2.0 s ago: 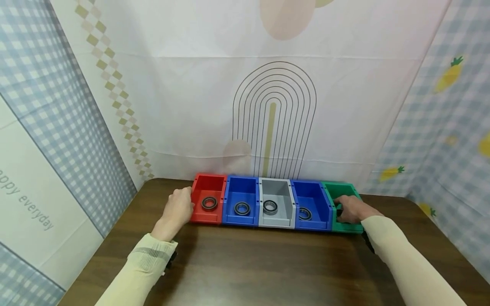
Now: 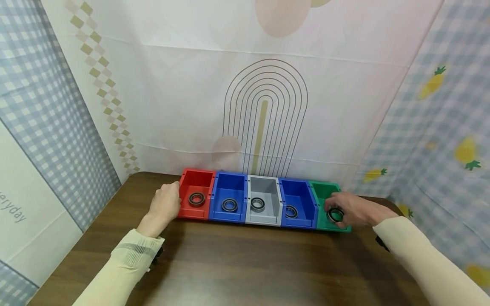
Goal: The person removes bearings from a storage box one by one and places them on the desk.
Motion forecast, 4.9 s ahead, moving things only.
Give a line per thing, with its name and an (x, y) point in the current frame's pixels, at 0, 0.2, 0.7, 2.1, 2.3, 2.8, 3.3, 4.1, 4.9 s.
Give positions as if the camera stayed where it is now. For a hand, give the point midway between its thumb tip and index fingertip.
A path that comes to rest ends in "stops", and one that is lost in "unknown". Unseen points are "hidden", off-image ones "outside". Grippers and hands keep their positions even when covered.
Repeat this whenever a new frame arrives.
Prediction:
black and silver ball bearing: (335, 215) (336, 218) (331, 229) (336, 255) stops
right hand: (330, 221) (330, 225) (326, 238) (334, 263) (334, 263) (331, 263) (323, 246) (309, 224) (297, 212)

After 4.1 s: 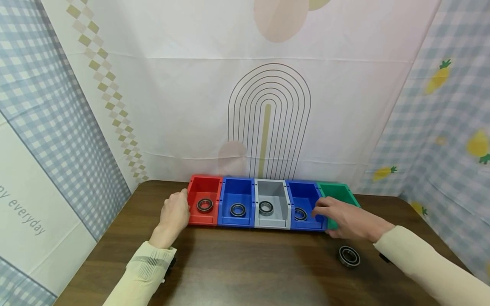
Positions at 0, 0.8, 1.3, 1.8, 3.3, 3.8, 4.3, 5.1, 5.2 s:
black and silver ball bearing: (299, 214) (299, 214) (299, 214) (299, 214) (300, 212) (301, 212) (305, 211) (311, 209) (311, 210)
right hand: (319, 226) (306, 214) (302, 212) (299, 210) (299, 214) (300, 213) (303, 217) (308, 217) (309, 218)

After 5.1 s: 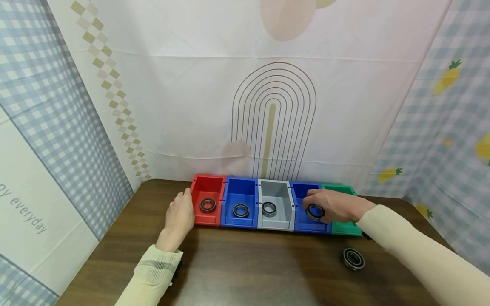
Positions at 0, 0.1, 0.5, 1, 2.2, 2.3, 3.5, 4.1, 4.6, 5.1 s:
black and silver ball bearing: (315, 211) (316, 212) (319, 218) (321, 230) (317, 253) stops
right hand: (312, 218) (313, 219) (316, 226) (318, 238) (316, 261) (316, 262) (307, 251) (296, 229) (288, 218) (279, 211)

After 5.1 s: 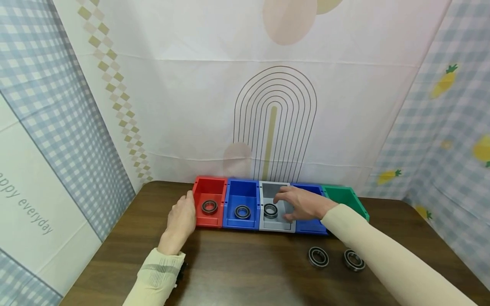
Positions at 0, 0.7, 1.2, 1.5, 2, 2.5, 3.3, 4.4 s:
black and silver ball bearing: (270, 210) (270, 210) (269, 209) (269, 209) (269, 209) (270, 210) (277, 213) (286, 227)
right hand: (280, 212) (272, 209) (269, 209) (268, 210) (268, 209) (271, 214) (276, 219) (285, 233)

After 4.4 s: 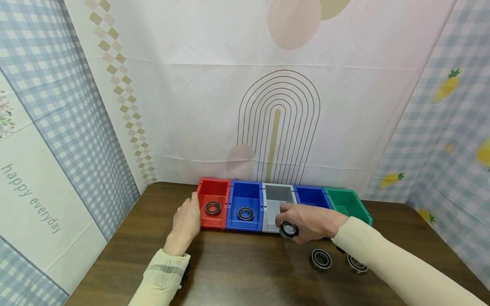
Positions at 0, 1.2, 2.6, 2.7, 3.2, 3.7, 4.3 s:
black and silver ball bearing: (289, 229) (282, 255) stops
right hand: (288, 234) (280, 262) (259, 231) (257, 227) (250, 214) (246, 212) (244, 216)

